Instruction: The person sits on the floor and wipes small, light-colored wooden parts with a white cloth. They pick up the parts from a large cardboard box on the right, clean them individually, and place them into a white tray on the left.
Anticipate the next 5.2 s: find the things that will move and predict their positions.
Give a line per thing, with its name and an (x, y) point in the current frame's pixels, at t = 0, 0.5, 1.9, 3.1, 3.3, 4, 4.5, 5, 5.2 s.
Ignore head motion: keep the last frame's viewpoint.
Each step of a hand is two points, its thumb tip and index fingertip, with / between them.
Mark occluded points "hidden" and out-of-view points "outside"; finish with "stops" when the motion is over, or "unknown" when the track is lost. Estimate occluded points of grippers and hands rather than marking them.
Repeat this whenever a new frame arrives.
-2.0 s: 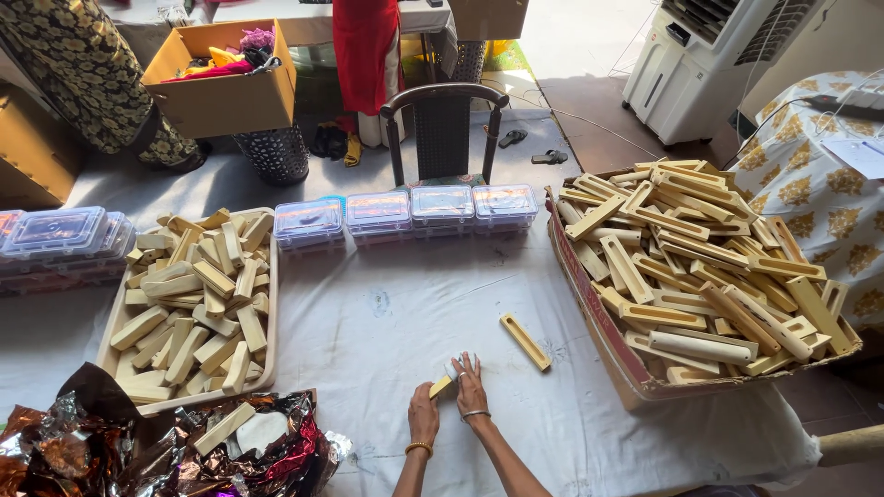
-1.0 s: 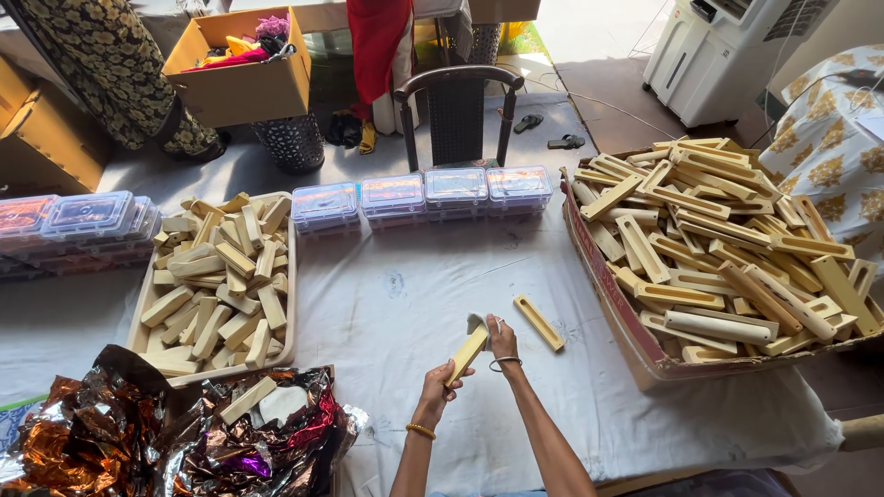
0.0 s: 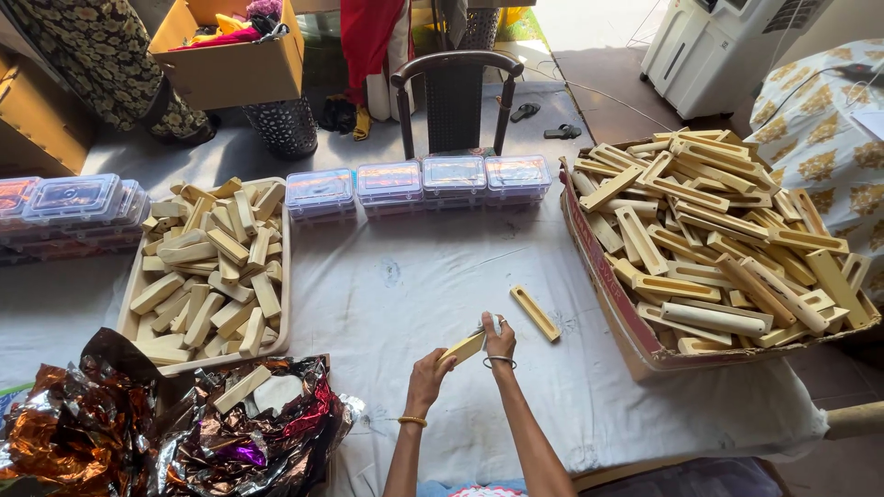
slotted light wooden block: (464, 348) (475, 349) (443, 340) (429, 336) (438, 336) (433, 334) (418, 341) (446, 346) (446, 340)
small white wiping cloth: (488, 329) (497, 330) (449, 314) (442, 363) (452, 344) (441, 359) (429, 363) (474, 327) (473, 329)
left hand: (452, 353)/(454, 355) (469, 364)/(461, 364) (433, 345)/(443, 359) (418, 358)/(437, 357) (423, 352)/(441, 363) (424, 352)/(431, 361) (420, 357)/(424, 363) (428, 357)/(439, 373) (423, 354)/(439, 353)
right hand: (485, 310)/(484, 317) (523, 323)/(495, 318) (449, 311)/(453, 302) (442, 364)/(442, 356) (451, 346)/(452, 336) (441, 353)/(444, 361) (430, 356)/(438, 365) (461, 324)/(470, 324) (473, 317)/(482, 314)

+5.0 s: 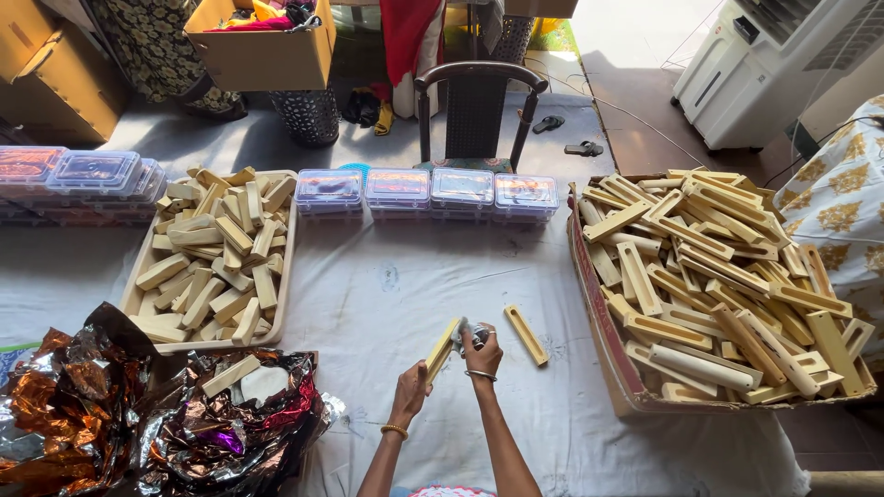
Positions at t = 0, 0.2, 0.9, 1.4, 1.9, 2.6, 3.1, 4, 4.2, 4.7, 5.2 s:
slotted light wooden block: (441, 351) (441, 345) (428, 332) (437, 336) (438, 336) (456, 354) (441, 360) (429, 370) (436, 361) (426, 362) (435, 363)
small white wiping cloth: (471, 335) (469, 337) (441, 366) (442, 362) (451, 349) (480, 336) (466, 352) (442, 342) (435, 357) (427, 352) (423, 379)
left hand: (422, 360)/(432, 376) (417, 356)/(434, 357) (422, 356)/(424, 346) (426, 358)/(434, 353) (430, 362)/(437, 351) (445, 372)/(452, 361) (432, 373)/(437, 372) (420, 382)/(424, 375) (409, 376)/(424, 376) (387, 377)/(418, 373) (397, 378)/(422, 381)
right hand: (458, 331)/(467, 332) (470, 325)/(480, 324) (434, 359)/(438, 357) (441, 352)/(449, 350) (443, 345)/(452, 345) (464, 337)/(473, 331) (459, 354)/(473, 346) (432, 353)/(438, 331) (419, 379)/(420, 357) (418, 374)/(419, 354) (409, 417)/(412, 381)

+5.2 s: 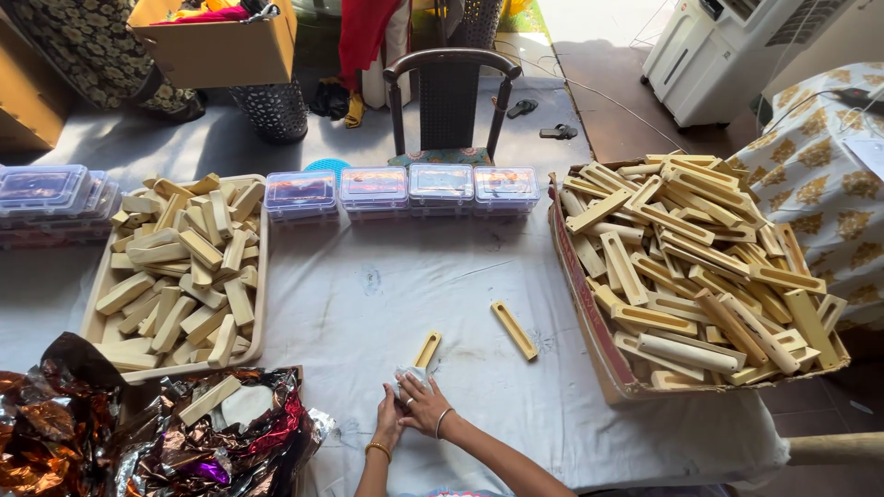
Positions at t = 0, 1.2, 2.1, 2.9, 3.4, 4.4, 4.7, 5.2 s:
small white wiping cloth: (410, 380) (425, 349) (417, 375) (444, 349) (450, 346) (422, 358) (405, 385) (443, 350)
left hand: (383, 380)/(409, 381) (381, 378)/(409, 374) (397, 373)/(411, 373) (413, 396)/(402, 370) (414, 387)/(406, 368) (395, 378)/(397, 369) (390, 377)/(394, 371) (415, 385)/(406, 367)
right hand: (398, 420)/(399, 382) (413, 383)/(418, 348) (416, 387)/(409, 372) (428, 369)/(434, 348) (431, 359)/(445, 338) (408, 386)/(419, 352) (399, 411)/(403, 379) (426, 371)/(437, 344)

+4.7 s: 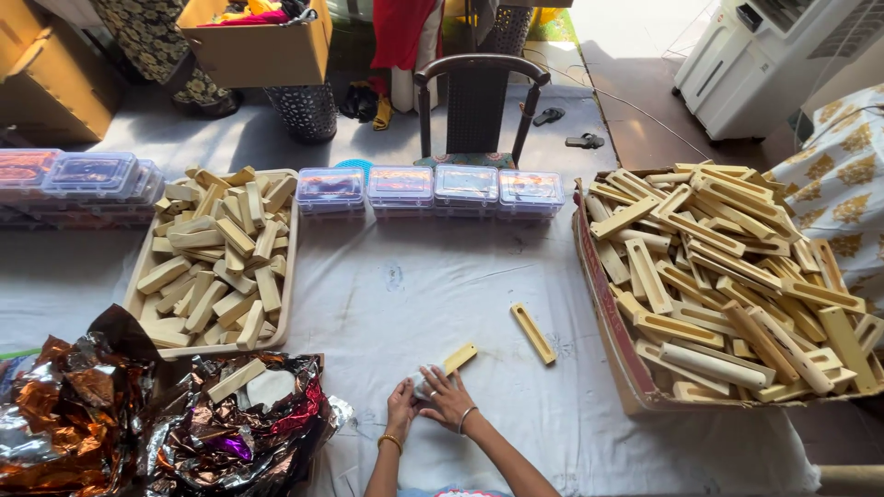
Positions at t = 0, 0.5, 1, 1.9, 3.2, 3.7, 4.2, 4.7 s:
small white wiping cloth: (427, 385) (466, 353) (461, 364) (462, 377) (467, 366) (458, 380) (474, 366) (445, 378)
left hand: (412, 376)/(416, 371) (436, 386)/(428, 368) (436, 391)/(427, 377) (436, 377)/(439, 373) (426, 385)/(426, 373) (427, 385)/(424, 374) (429, 383)/(429, 375) (429, 375)/(431, 371)
right hand: (420, 410)/(425, 379) (448, 373)/(460, 347) (456, 372)/(457, 362) (470, 375)/(466, 364) (462, 386)/(465, 374) (455, 385)/(457, 377) (470, 379)/(473, 367) (449, 394)/(450, 371)

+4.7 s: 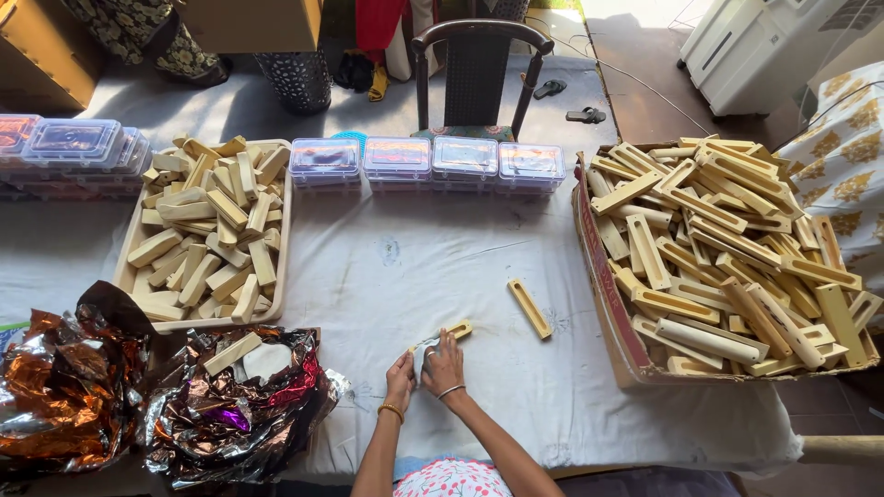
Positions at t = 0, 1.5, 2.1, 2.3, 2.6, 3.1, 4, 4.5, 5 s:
small white wiping cloth: (430, 351) (445, 336) (464, 328) (441, 341) (458, 334) (424, 350) (459, 334) (441, 334) (427, 352)
left hand: (413, 348)/(416, 344) (414, 346)/(416, 341) (408, 344)/(417, 340) (407, 343)/(417, 340) (408, 346)/(418, 342) (398, 342)/(413, 343) (416, 349)/(419, 348) (415, 345)/(419, 345) (393, 345)/(414, 343)
right hand: (433, 367)/(434, 344) (433, 361)/(446, 336) (435, 353)/(465, 326) (413, 379)/(435, 343) (437, 356)/(451, 326) (404, 373)/(412, 347) (436, 337)/(445, 330) (432, 351)/(432, 338) (420, 368)/(425, 356)

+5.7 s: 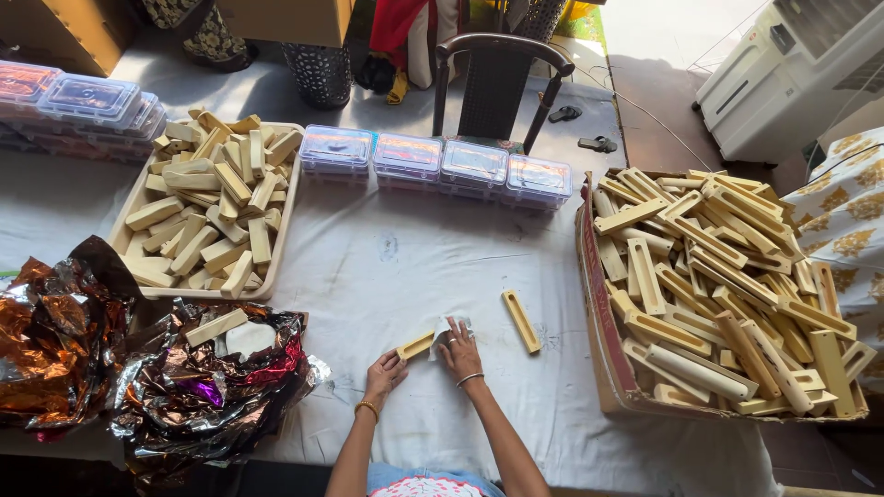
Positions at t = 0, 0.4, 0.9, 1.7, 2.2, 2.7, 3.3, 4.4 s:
slotted light wooden block: (421, 342) (425, 345) (426, 347) (432, 341) (429, 350) (432, 346) (436, 348) (440, 360)
small white wiping cloth: (447, 334) (449, 332) (447, 335) (409, 345) (454, 330) (431, 339) (445, 337) (462, 340)
left hand: (406, 359)/(401, 347) (410, 362)/(406, 349) (411, 367)/(409, 354) (403, 365)/(397, 344) (407, 372)/(402, 346) (412, 370)/(398, 342) (415, 368)/(401, 344) (436, 379)/(431, 356)
right hand: (437, 349)/(443, 333) (449, 344)/(455, 323) (424, 350)/(439, 320) (420, 363)/(400, 339) (454, 354)/(445, 320) (429, 351)/(424, 329) (427, 358)/(436, 328) (459, 344)/(465, 323)

